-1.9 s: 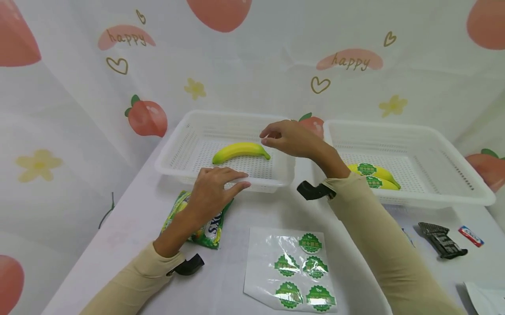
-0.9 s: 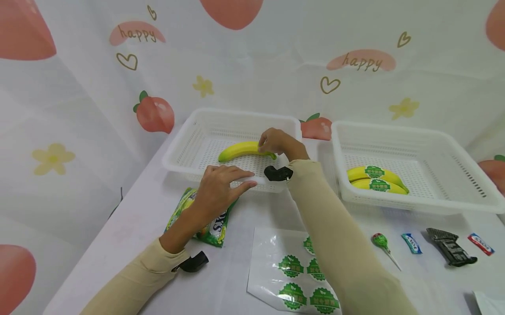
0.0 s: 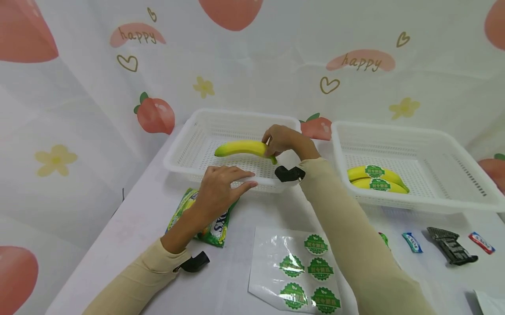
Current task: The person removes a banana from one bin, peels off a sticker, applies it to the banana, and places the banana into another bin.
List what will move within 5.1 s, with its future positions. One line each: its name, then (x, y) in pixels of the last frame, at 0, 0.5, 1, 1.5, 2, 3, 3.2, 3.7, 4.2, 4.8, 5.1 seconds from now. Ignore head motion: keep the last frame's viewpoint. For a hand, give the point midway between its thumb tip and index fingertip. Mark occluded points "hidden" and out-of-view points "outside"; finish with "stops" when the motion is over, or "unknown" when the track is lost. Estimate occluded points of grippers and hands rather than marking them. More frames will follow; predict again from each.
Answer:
yellow banana: (245, 147) (263, 131) (300, 180) (298, 209) (299, 209) stops
white sheet of green stickers: (294, 270) (294, 270) (294, 270) (294, 270) (294, 270) (294, 270) (293, 269) (291, 264) (290, 258) (294, 257) (297, 262)
round green sticker: (316, 244) (316, 244) (316, 244) (316, 244) (316, 244) (316, 244) (316, 244) (311, 235) (308, 227) (314, 230) (311, 225)
left hand: (252, 181) (253, 181) (253, 181) (252, 181) (267, 193) (299, 242) (298, 242) (299, 235) (297, 231) (296, 231) (304, 234)
right hand: (261, 150) (286, 140) (322, 190) (318, 218) (317, 215) (316, 212) (316, 212) (313, 237) (311, 238) (321, 237) (321, 223)

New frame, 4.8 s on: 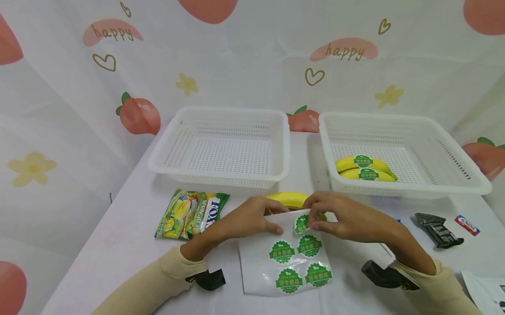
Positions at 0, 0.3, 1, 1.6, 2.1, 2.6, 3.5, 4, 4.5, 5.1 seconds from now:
yellow banana: (288, 199) (288, 199) (288, 199) (289, 202) (287, 208) (287, 208) (287, 212) (287, 215) (288, 214) (301, 221)
white sheet of green stickers: (285, 252) (289, 257) (289, 262) stops
round green sticker: (304, 224) (300, 219) (291, 208) (291, 200) (287, 207) (287, 208) (287, 212) (286, 215) (286, 213) hidden
left hand: (287, 227) (294, 229) (286, 204) (284, 202) (282, 206) (281, 209) (284, 216) (282, 219) (280, 217) (330, 190)
right hand: (311, 231) (310, 218) (299, 206) (298, 201) (293, 205) (285, 211) (288, 216) (289, 222) (300, 221) (311, 227)

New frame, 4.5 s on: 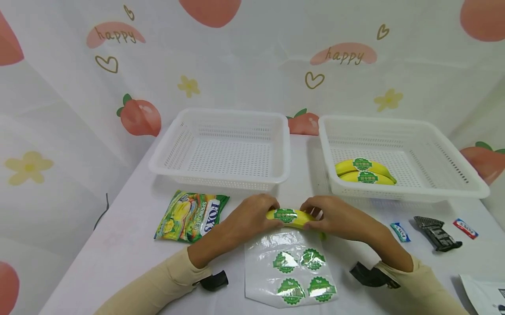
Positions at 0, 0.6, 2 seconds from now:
yellow banana: (287, 216) (301, 223) (368, 125)
round green sticker: (286, 215) hidden (371, 124)
left hand: (280, 219) (330, 192) (337, 177)
right hand: (299, 223) (310, 229) (390, 131)

